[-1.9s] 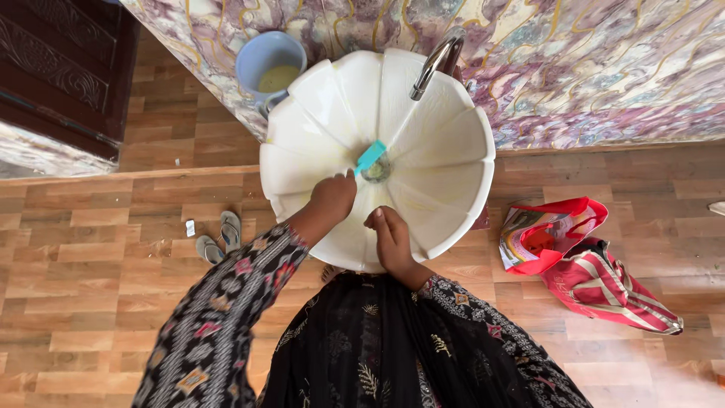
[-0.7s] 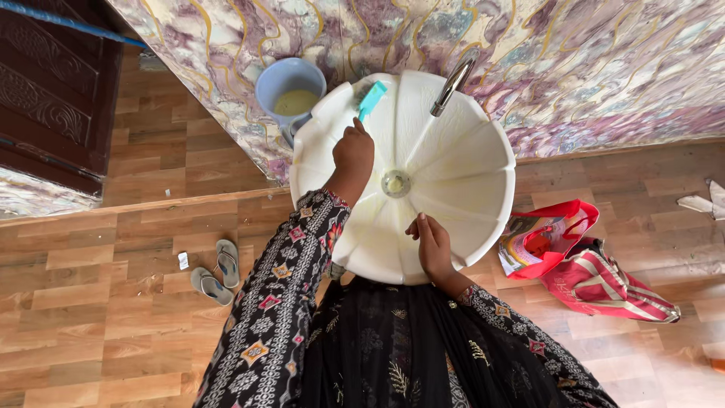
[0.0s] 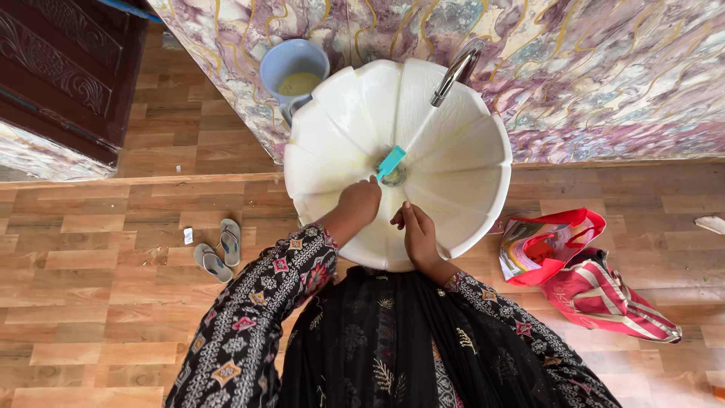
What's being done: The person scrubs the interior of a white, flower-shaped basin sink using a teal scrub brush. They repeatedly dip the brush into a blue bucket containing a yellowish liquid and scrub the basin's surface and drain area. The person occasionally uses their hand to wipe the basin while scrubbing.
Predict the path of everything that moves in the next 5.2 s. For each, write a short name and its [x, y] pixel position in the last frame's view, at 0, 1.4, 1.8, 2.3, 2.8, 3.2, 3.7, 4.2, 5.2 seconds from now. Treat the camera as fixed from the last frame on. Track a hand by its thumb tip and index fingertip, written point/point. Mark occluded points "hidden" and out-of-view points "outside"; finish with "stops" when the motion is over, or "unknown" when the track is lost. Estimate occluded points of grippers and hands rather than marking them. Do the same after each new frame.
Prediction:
teal scrub brush: [379, 177] [336, 122] [341, 108] [333, 133] [330, 163] [316, 147] [320, 150] [323, 153] [322, 142]
left hand: [368, 190]/[367, 172] [329, 149]/[331, 128] [329, 134]/[332, 114] [330, 156]/[326, 145] [332, 183]/[322, 170] [320, 172]/[309, 155] [323, 176]/[314, 157] [326, 181]/[315, 164] [327, 171]/[317, 151]
right hand: [407, 202]/[398, 220] [413, 200]/[402, 218] [406, 205]/[398, 223] [403, 209]/[400, 232] [396, 216]/[395, 236] [405, 209]/[402, 227] [399, 210]/[398, 218] stops

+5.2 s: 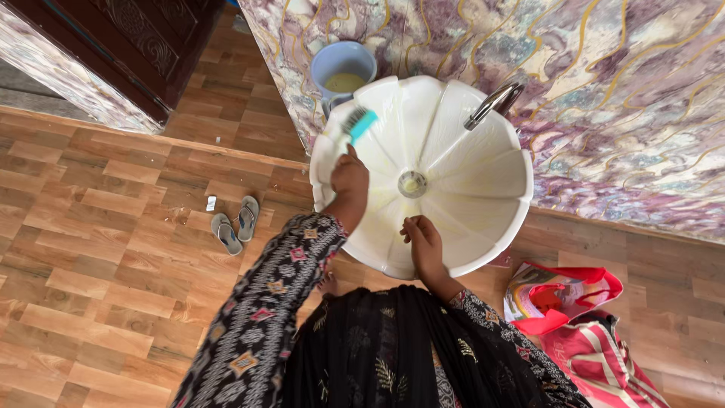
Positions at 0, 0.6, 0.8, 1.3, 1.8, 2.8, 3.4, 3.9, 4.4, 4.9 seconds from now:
teal scrub brush: [352, 141] [385, 184] [373, 190] [389, 217] [399, 207] [360, 190] [379, 231] [409, 210] [375, 224] [381, 229]
left hand: [351, 168]/[346, 148] [375, 203]/[378, 184] [374, 213]/[370, 197] [389, 224]/[394, 230] [331, 150]/[314, 133] [318, 145]/[311, 130] [334, 185]/[321, 152] [322, 197]/[312, 156] [315, 199]/[315, 156] [324, 194]/[324, 156]
right hand: [408, 219]/[405, 228] [408, 217]/[406, 224] [406, 223]/[408, 216] [392, 229]/[394, 213] [397, 229]/[398, 209] [363, 209]/[365, 189] [394, 245]/[386, 227] [405, 227]/[399, 206] [388, 240]/[383, 222] [400, 245]/[389, 223]

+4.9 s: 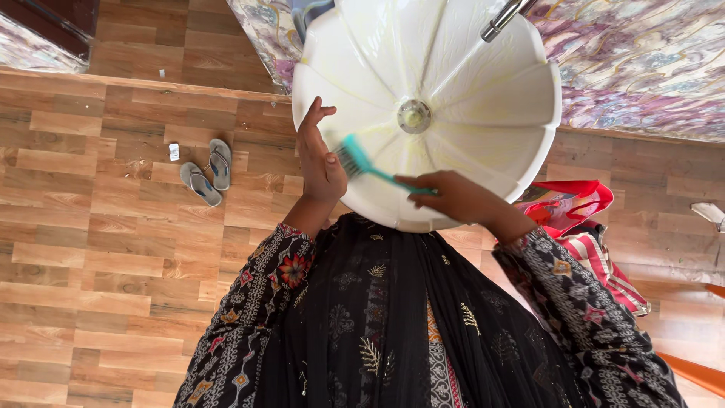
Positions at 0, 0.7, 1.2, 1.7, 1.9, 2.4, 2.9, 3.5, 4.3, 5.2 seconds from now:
teal scrub brush: [393, 180] [430, 193] [436, 188] [473, 155] [440, 205] [448, 198] [464, 200] [478, 212] [466, 87] [436, 26]
left hand: [328, 153]/[317, 98] [378, 167]/[373, 115] [348, 150]/[344, 108] [351, 150]/[347, 110] [354, 147]/[351, 108] [386, 147]/[377, 120] [399, 154]/[390, 135] [400, 152]/[390, 132] [396, 154]/[378, 120] [371, 145]/[379, 124]
right hand: [418, 198]/[400, 172] [457, 207]/[439, 185] [449, 207]/[434, 186] [486, 186]/[476, 161] [473, 228]/[451, 205] [472, 219]/[456, 203] [493, 216]/[470, 209] [518, 239]/[491, 223] [471, 128]/[465, 99] [426, 73]/[438, 40]

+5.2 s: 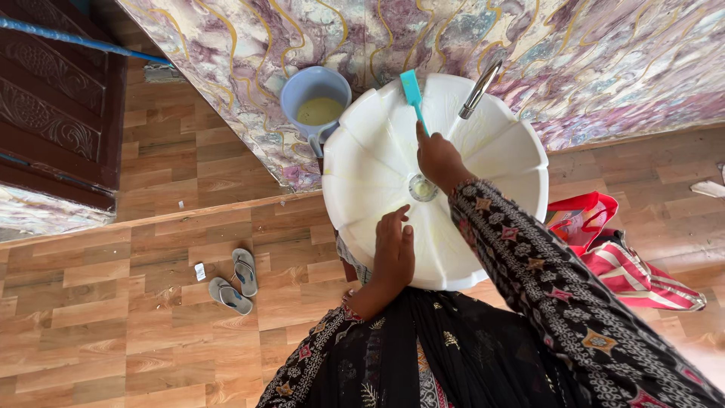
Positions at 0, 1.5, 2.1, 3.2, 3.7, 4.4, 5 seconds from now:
teal scrub brush: [420, 118] [472, 202] [462, 218] [472, 198] [483, 179] [466, 211] [470, 208]
left hand: [408, 228]/[406, 208] [427, 233]/[409, 210] [421, 235]/[418, 217] [414, 210]/[415, 192] [416, 213]/[414, 197] [423, 212]/[422, 204] [431, 213]/[427, 210]
right hand: [423, 154]/[424, 127] [483, 215]/[462, 197] [480, 229]/[449, 213] [469, 225]/[465, 188] [493, 220]/[487, 177] [461, 246]/[466, 234] [459, 227]/[470, 216]

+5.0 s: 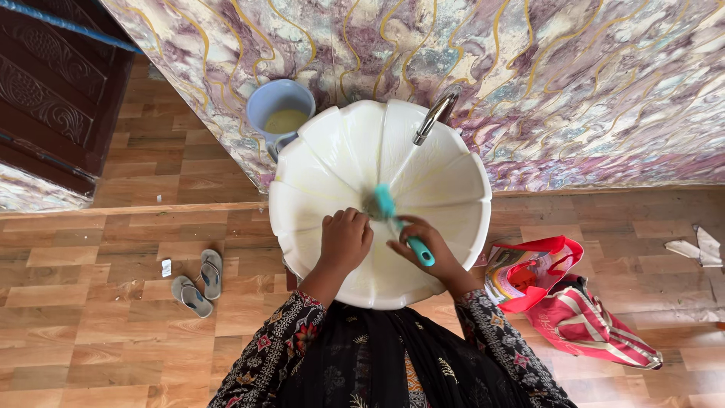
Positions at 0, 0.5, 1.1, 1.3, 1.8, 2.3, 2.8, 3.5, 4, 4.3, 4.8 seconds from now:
teal scrub brush: [401, 228] [413, 216] [384, 248] [418, 215] [390, 236] [383, 245] [400, 227] [382, 246] [407, 220] [387, 240] [415, 214]
right hand: [387, 244]/[401, 236] [391, 244]/[404, 237] [390, 281]/[398, 272] [400, 240]/[410, 233] [389, 269]/[391, 258] [388, 279]/[394, 269] [387, 253]/[395, 246] [387, 281]/[391, 269] [396, 248]/[402, 239] [387, 274]/[391, 264] [398, 239]/[409, 231]

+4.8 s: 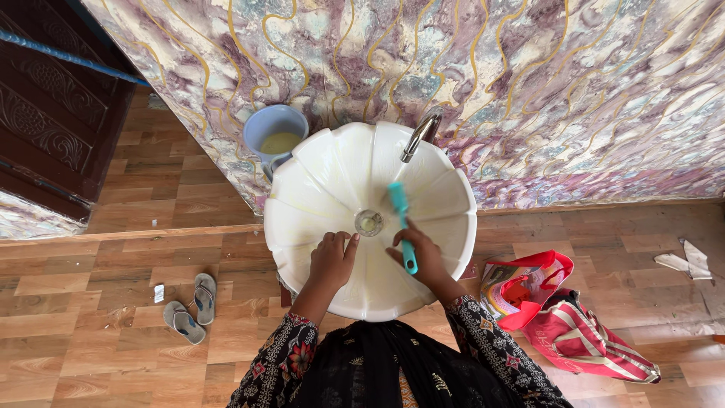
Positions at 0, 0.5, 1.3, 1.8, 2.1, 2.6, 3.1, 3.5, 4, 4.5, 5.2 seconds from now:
teal scrub brush: [404, 228] [391, 238] [390, 244] [397, 238] [410, 231] [383, 244] [418, 223] [393, 246] [395, 241] [393, 245] [391, 247]
right hand: [388, 252]/[399, 244] [382, 268]/[388, 255] [384, 272]/[390, 262] [383, 270]/[392, 257] [394, 253]/[401, 244] [379, 268]/[383, 259] [400, 249]/[410, 242] [384, 267]/[392, 260] [386, 258]/[396, 255] [389, 268]/[396, 262] [386, 273]/[393, 266]

